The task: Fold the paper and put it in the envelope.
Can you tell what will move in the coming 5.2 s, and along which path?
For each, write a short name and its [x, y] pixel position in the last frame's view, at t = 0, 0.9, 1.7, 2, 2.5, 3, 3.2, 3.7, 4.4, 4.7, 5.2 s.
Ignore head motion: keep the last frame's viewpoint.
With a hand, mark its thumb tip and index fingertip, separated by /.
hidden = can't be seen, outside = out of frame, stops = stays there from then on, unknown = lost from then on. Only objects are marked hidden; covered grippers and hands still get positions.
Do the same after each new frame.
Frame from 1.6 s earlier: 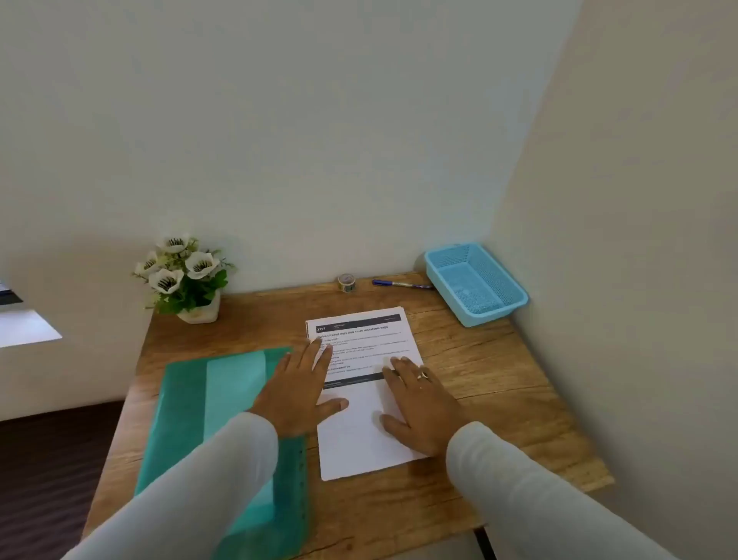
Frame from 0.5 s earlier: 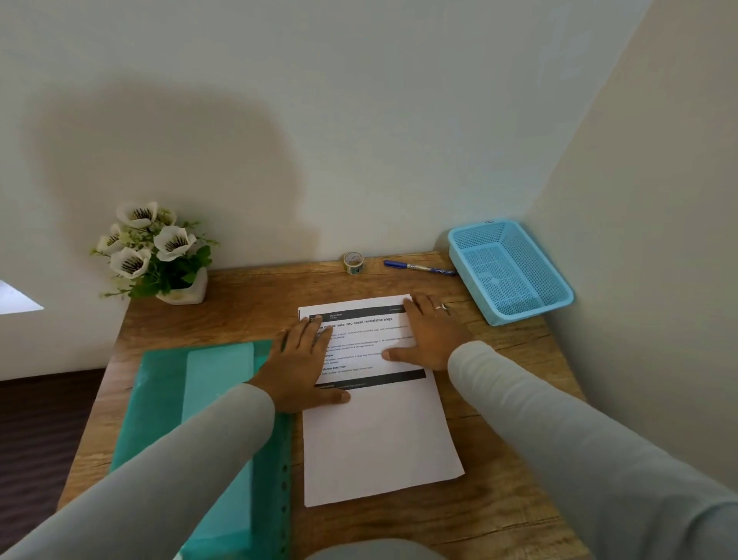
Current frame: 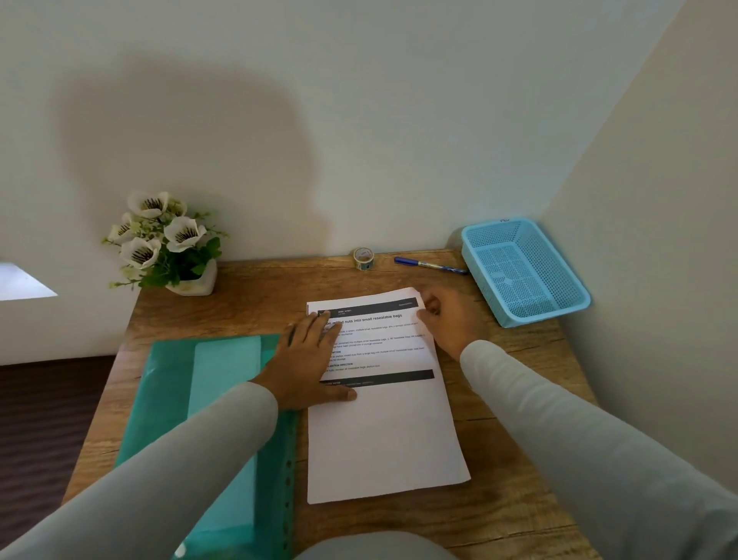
white printed sheet of paper: [381, 390] [378, 393] [380, 400] [382, 409] [374, 417] [377, 415] [378, 416] [370, 416] [379, 413] stops
left hand: [359, 389]/[338, 318] [358, 387]/[339, 314] [354, 324]/[354, 297] [361, 342]/[358, 324] [354, 371]/[362, 338] [353, 368]/[345, 328] [374, 369]/[381, 334] [337, 364]/[334, 321] [344, 367]/[338, 320] [349, 373]/[347, 326] [350, 376]/[351, 336]
right hand: [419, 311]/[418, 305] [430, 315]/[431, 309] [419, 328]/[418, 314] [397, 339]/[402, 320] [376, 377]/[383, 340] [406, 375]/[426, 338] [404, 375]/[424, 338] [380, 374]/[405, 337] [408, 372]/[429, 332] [405, 378]/[420, 329] [409, 383]/[419, 328]

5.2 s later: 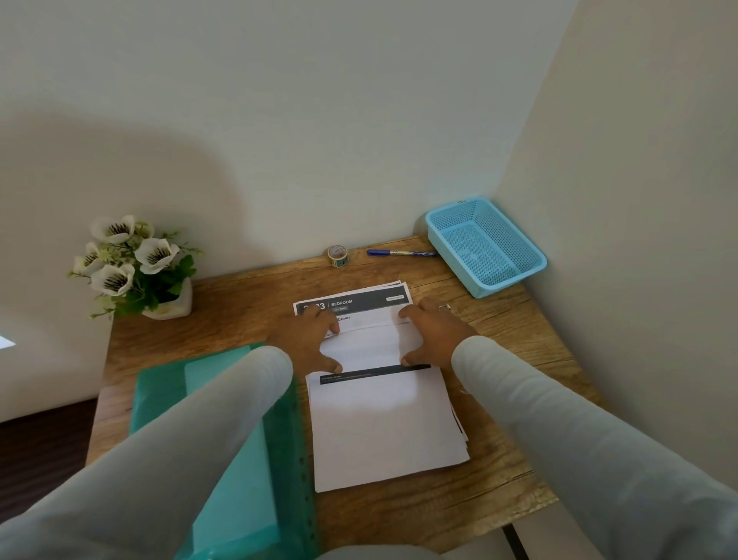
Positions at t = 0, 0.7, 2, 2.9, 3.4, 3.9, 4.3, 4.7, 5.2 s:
white printed sheet of paper: [379, 398] [377, 389] [368, 378] [364, 376] [376, 376] [375, 375] [378, 373] [379, 376] [385, 348]
left hand: [346, 368]/[339, 331] [348, 338]/[345, 315] [341, 359]/[336, 324] [340, 363]/[330, 324] [353, 361]/[341, 321] [349, 367]/[338, 322] [350, 369]/[341, 324] [350, 364]/[348, 333] [355, 333]/[356, 329]
right hand: [402, 363]/[402, 311] [404, 337]/[397, 313] [396, 371]/[400, 339] [376, 360]/[391, 322] [408, 360]/[420, 324] [406, 361]/[419, 324] [406, 369]/[414, 316] [412, 366]/[408, 318] [428, 335]/[423, 328]

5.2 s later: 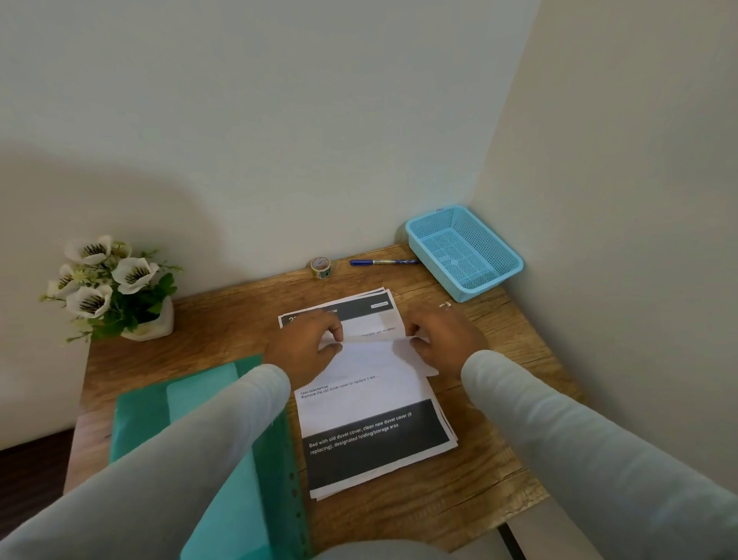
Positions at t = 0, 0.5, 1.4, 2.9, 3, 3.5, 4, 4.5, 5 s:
white printed sheet of paper: [371, 357] [374, 360] [381, 359] [375, 360] [376, 360] [374, 360] [365, 345] [363, 342] [365, 335]
left hand: [341, 343]/[341, 338] [357, 364]/[352, 332] [372, 368]/[372, 337] [358, 378]/[349, 341] [358, 378]/[348, 344] [355, 378]/[346, 344] [363, 323]/[364, 320] [349, 311]/[348, 310] [330, 323]/[330, 319]
right hand: [413, 341]/[408, 334] [401, 366]/[404, 346] [402, 369]/[416, 336] [402, 374]/[421, 336] [402, 374]/[421, 335] [401, 375]/[415, 332] [373, 329]/[371, 334] [378, 319]/[377, 329] [412, 301]/[416, 310]

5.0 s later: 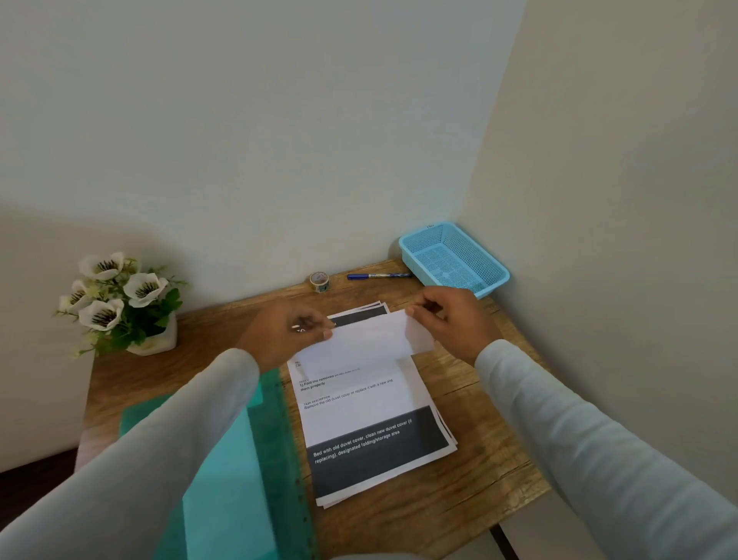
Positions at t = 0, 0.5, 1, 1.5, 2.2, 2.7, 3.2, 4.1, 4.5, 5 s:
white printed sheet of paper: [366, 342] [371, 312] [379, 332] [376, 336] [355, 332] [369, 361] [371, 371] [360, 368] [359, 371] [366, 372]
left hand: [332, 331]/[331, 327] [358, 303]/[360, 300] [364, 292]/[366, 290] [355, 288]/[358, 292] [307, 296]/[315, 297] [317, 342]/[316, 341] [322, 353]/[318, 350] [348, 369]/[342, 340] [352, 376]/[346, 340] [353, 378]/[346, 341]
right hand: [409, 309]/[413, 317] [395, 290]/[399, 286] [379, 303]/[386, 314] [378, 309]/[383, 322] [420, 336]/[419, 340] [427, 346]/[428, 346] [428, 355]/[431, 353] [377, 368]/[375, 349] [371, 376]/[382, 348] [382, 380]/[394, 350]

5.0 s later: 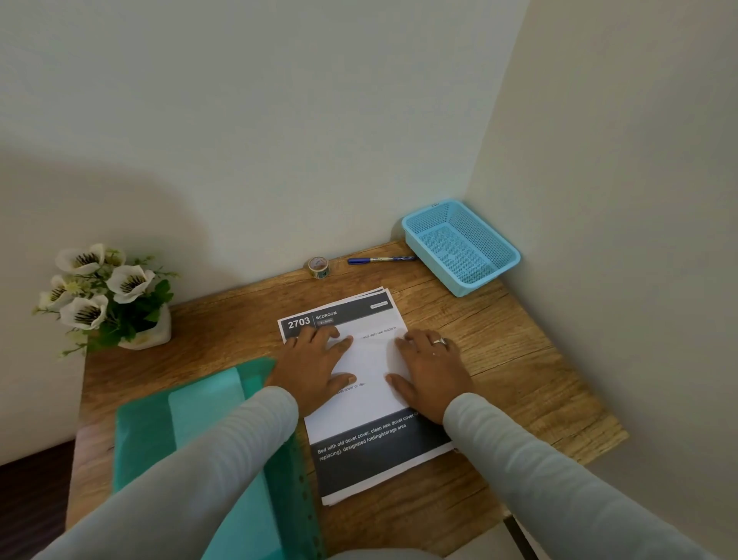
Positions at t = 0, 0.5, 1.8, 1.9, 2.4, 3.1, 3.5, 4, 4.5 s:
white printed sheet of paper: [370, 363] [369, 363] [372, 364] [371, 367] [358, 387] stops
translucent green plastic folder: [213, 477] [213, 477] [213, 477] [213, 477] [229, 483] [224, 472] [225, 485] [229, 484] [230, 482]
left hand: [357, 370]/[349, 330] [336, 372]/[326, 331] [326, 372]/[322, 337] [320, 376]/[319, 342] [235, 457]/[239, 459] outside/[216, 539] outside/[215, 547] outside outside
right hand: [387, 371]/[398, 339] [406, 372]/[416, 341] [422, 374]/[429, 341] [417, 379]/[424, 346] [298, 504]/[298, 456] outside outside outside outside

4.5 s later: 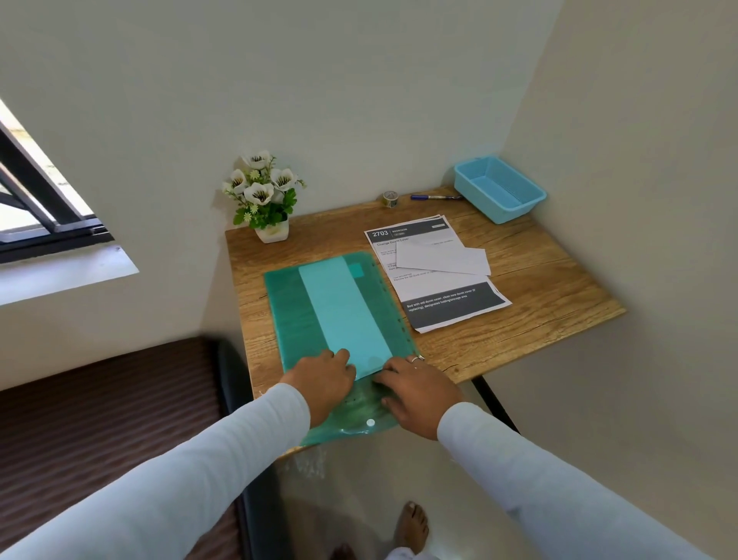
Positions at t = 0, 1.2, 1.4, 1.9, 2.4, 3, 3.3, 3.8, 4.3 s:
white envelope: hidden [343, 314] [342, 316] [337, 315] [338, 312] [338, 314] [357, 342] [384, 321] [415, 262]
left hand: [314, 391]/[340, 368] [332, 357]/[348, 334] [334, 351]/[348, 331] [339, 347]/[350, 329] [339, 350]/[348, 339] [331, 375]/[348, 351] [331, 374]/[344, 348] [335, 375]/[346, 351] [362, 264]/[378, 261]
right hand: [384, 395]/[375, 377] [378, 403]/[361, 358] [383, 392]/[362, 348] [385, 383]/[367, 350] [365, 361]/[367, 363] [377, 359]/[370, 356] [375, 345]/[372, 346] [407, 277]/[405, 273] [429, 262]/[424, 252]

